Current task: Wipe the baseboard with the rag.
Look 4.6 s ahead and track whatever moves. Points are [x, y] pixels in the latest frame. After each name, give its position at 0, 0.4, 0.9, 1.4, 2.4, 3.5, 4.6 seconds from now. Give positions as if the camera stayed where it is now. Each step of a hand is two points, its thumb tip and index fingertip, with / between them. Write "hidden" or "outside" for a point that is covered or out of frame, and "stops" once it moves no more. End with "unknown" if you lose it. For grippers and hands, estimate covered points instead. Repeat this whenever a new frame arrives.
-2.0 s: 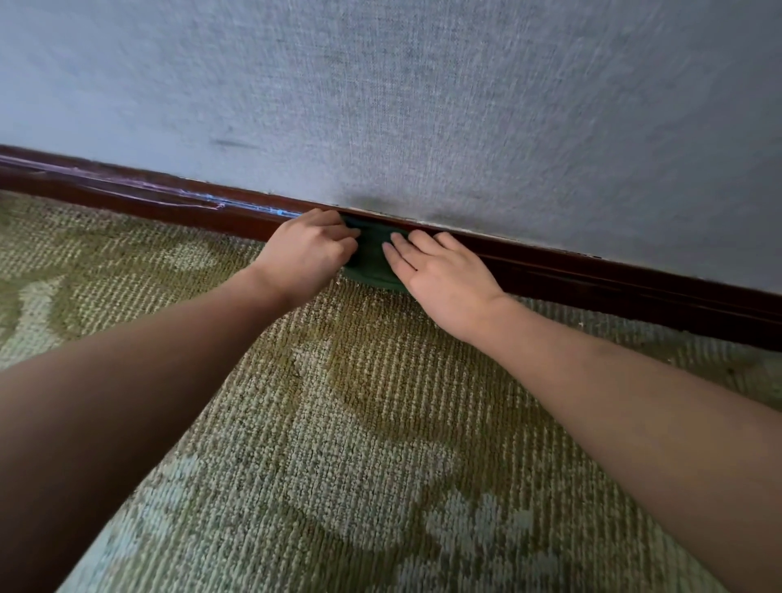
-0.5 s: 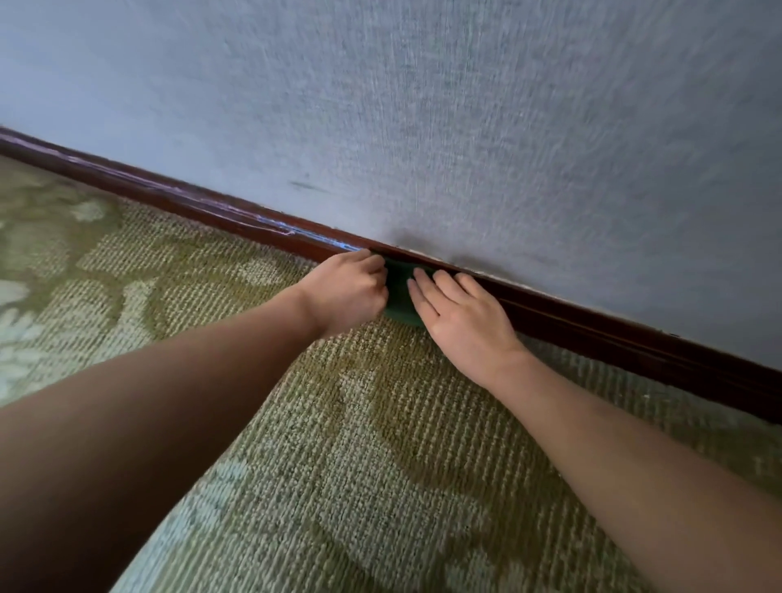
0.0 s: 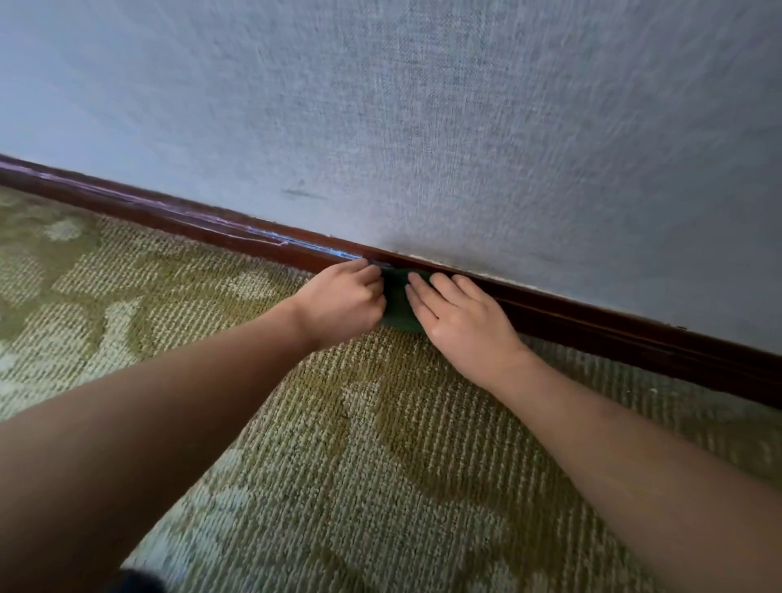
dark green rag: [397, 300] [399, 295] [396, 294] [327, 276] [352, 289] [330, 278] [338, 285]
left hand: [363, 308]/[358, 313] [358, 307]/[365, 297] [360, 302]/[366, 292] [287, 292]/[295, 279] [307, 304]/[316, 298] [297, 270]/[301, 272] [304, 284]/[305, 285]
right hand: [428, 321]/[411, 291] [443, 316]/[421, 285] [472, 326]/[431, 282] [371, 295]/[329, 251] [406, 324]/[378, 281] [372, 295]/[338, 255] [392, 321]/[365, 279]

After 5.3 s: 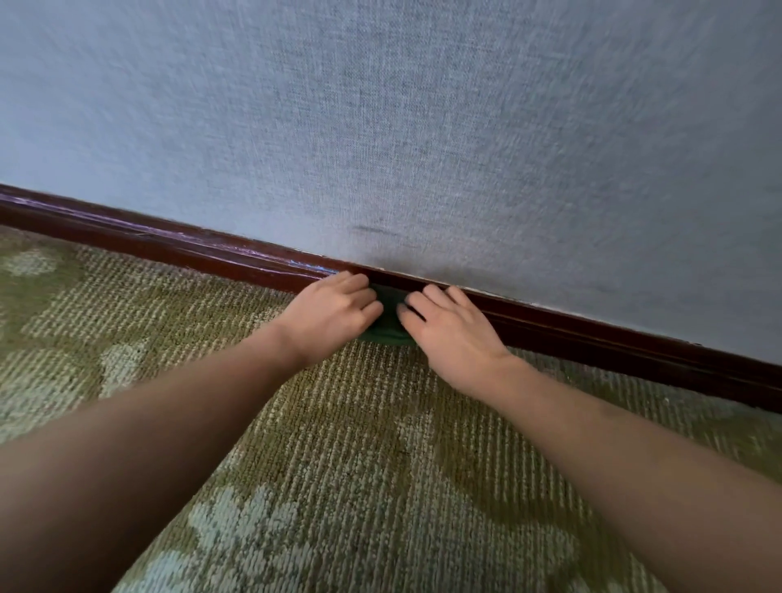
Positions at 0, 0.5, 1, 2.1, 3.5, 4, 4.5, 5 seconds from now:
dark green rag: [390, 315] [411, 315] [383, 322] [394, 319] [368, 302] [356, 305] [357, 297] [347, 314]
left hand: [353, 324]/[360, 320] [371, 319]/[383, 314] [336, 347]/[352, 331] [356, 331]/[363, 322] [327, 311]/[338, 302] [308, 317]/[319, 310] [319, 306]/[325, 302] [308, 324]/[313, 320]
right hand: [423, 328]/[392, 297] [441, 322]/[419, 285] [421, 339]/[393, 299] [439, 346]/[417, 302] [407, 312]/[381, 273] [394, 316]/[368, 277] [394, 310]/[369, 266] [383, 323]/[351, 282]

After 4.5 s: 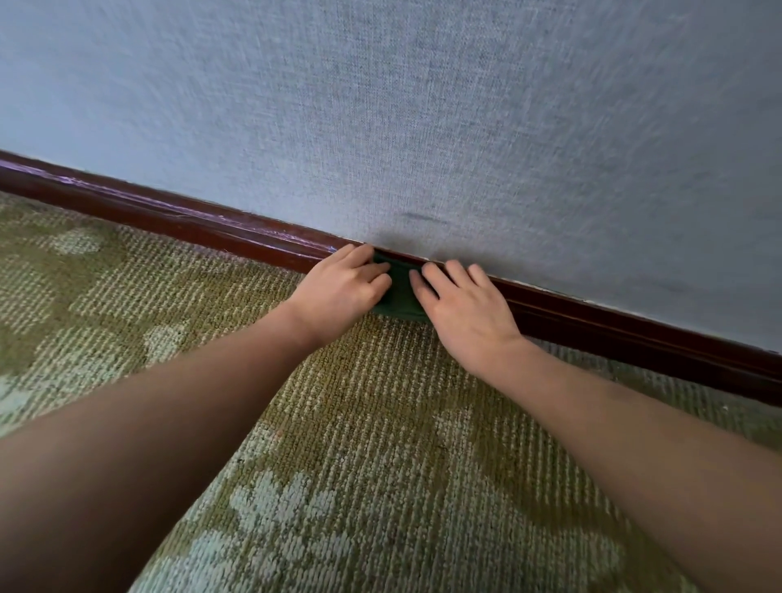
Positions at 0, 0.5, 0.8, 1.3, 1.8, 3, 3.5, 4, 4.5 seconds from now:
dark green rag: [400, 287] [388, 304] [412, 291] [383, 288] [377, 305] [378, 300] [383, 298] [360, 289] [345, 286]
left hand: [360, 295]/[367, 292] [348, 313]/[355, 309] [371, 308]/[378, 298] [335, 304]/[349, 288] [344, 300]/[352, 299] [348, 317]/[358, 307] [342, 316]/[351, 301] [315, 309]/[328, 295] [304, 299]/[315, 285]
right hand: [437, 302]/[413, 255] [426, 315]/[393, 272] [453, 306]/[427, 257] [426, 301]/[394, 249] [424, 316]/[384, 267] [413, 308]/[386, 269] [429, 307]/[395, 263] [394, 290]/[362, 251] [385, 293]/[352, 251]

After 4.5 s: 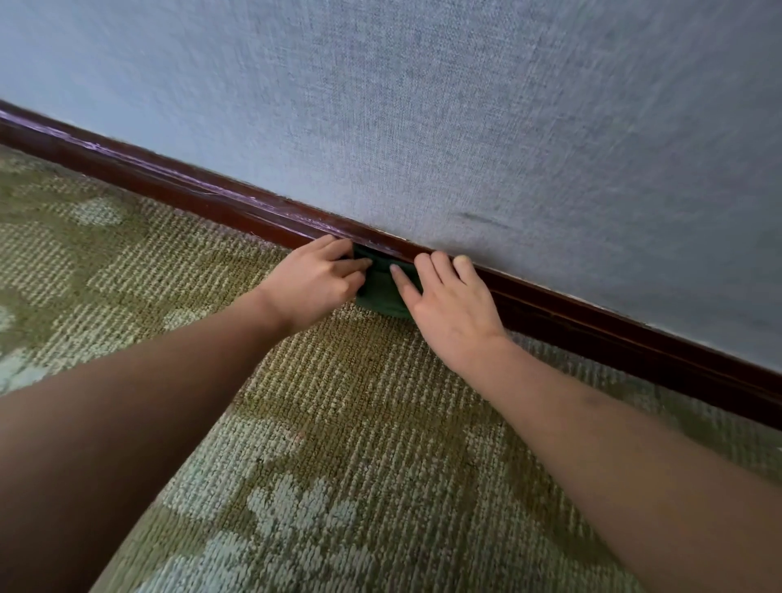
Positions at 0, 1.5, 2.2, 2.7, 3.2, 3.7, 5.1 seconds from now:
dark green rag: [381, 284] [430, 283] [408, 281] [399, 286] [389, 275] [398, 291] [410, 284]
left hand: [335, 294]/[348, 280] [378, 295]/[387, 290] [371, 273]/[378, 274] [338, 294]/[350, 293] [347, 275]/[353, 271] [350, 288]/[357, 288] [363, 285]/[382, 282]
right hand: [424, 295]/[392, 247] [474, 299]/[445, 243] [449, 291]/[416, 239] [446, 294]/[408, 245] [427, 282]/[400, 234] [432, 314]/[413, 261] [458, 315]/[418, 286]

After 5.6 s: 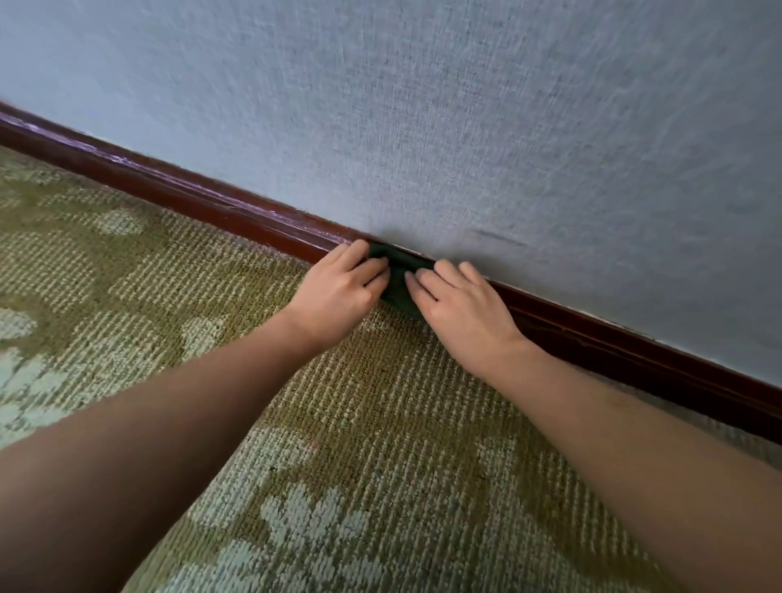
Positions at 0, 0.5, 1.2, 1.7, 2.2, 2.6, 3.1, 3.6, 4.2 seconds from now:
dark green rag: [398, 280] [399, 282] [380, 271] [376, 270] [348, 261] [352, 265] [348, 258] stops
left hand: [374, 277]/[379, 274] [370, 288]/[372, 286] [352, 288]/[355, 287] [343, 284]/[344, 281] [310, 277]/[314, 277] [319, 254]/[321, 264] [307, 271]/[322, 255] [299, 276]/[304, 271] [303, 267]/[316, 255]
right hand: [434, 309]/[417, 279] [429, 294]/[399, 255] [410, 293]/[385, 251] [404, 299]/[384, 262] [383, 296]/[364, 263] [388, 296]/[369, 265] [380, 290]/[362, 251] [385, 307]/[359, 265] [388, 299]/[367, 255]

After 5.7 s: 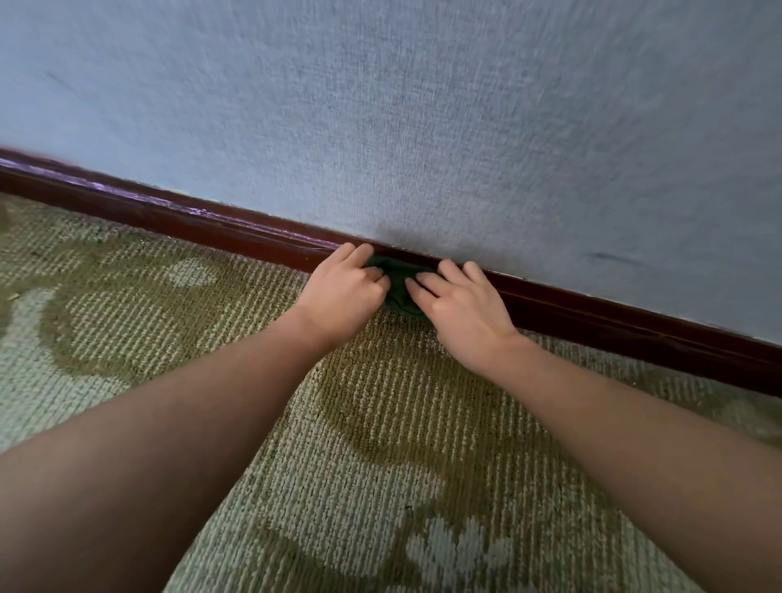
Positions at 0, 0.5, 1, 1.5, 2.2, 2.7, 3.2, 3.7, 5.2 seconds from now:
dark green rag: [398, 284] [406, 281] [376, 275] [420, 288] [372, 276] [409, 301] [355, 290] [396, 305] [395, 284]
left hand: [369, 305]/[374, 300] [379, 291]/[387, 281] [342, 286]/[350, 279] [392, 299]/[399, 289] [344, 282]/[356, 268] [375, 319]/[388, 297] [316, 298]/[333, 275] [370, 302]/[385, 291] [371, 284]/[380, 274]
right hand: [432, 301]/[407, 263] [447, 304]/[419, 254] [416, 296]/[385, 250] [466, 307]/[433, 265] [415, 291]/[379, 254] [446, 318]/[420, 283] [386, 295]/[360, 263] [427, 307]/[403, 277] [432, 299]/[402, 260]

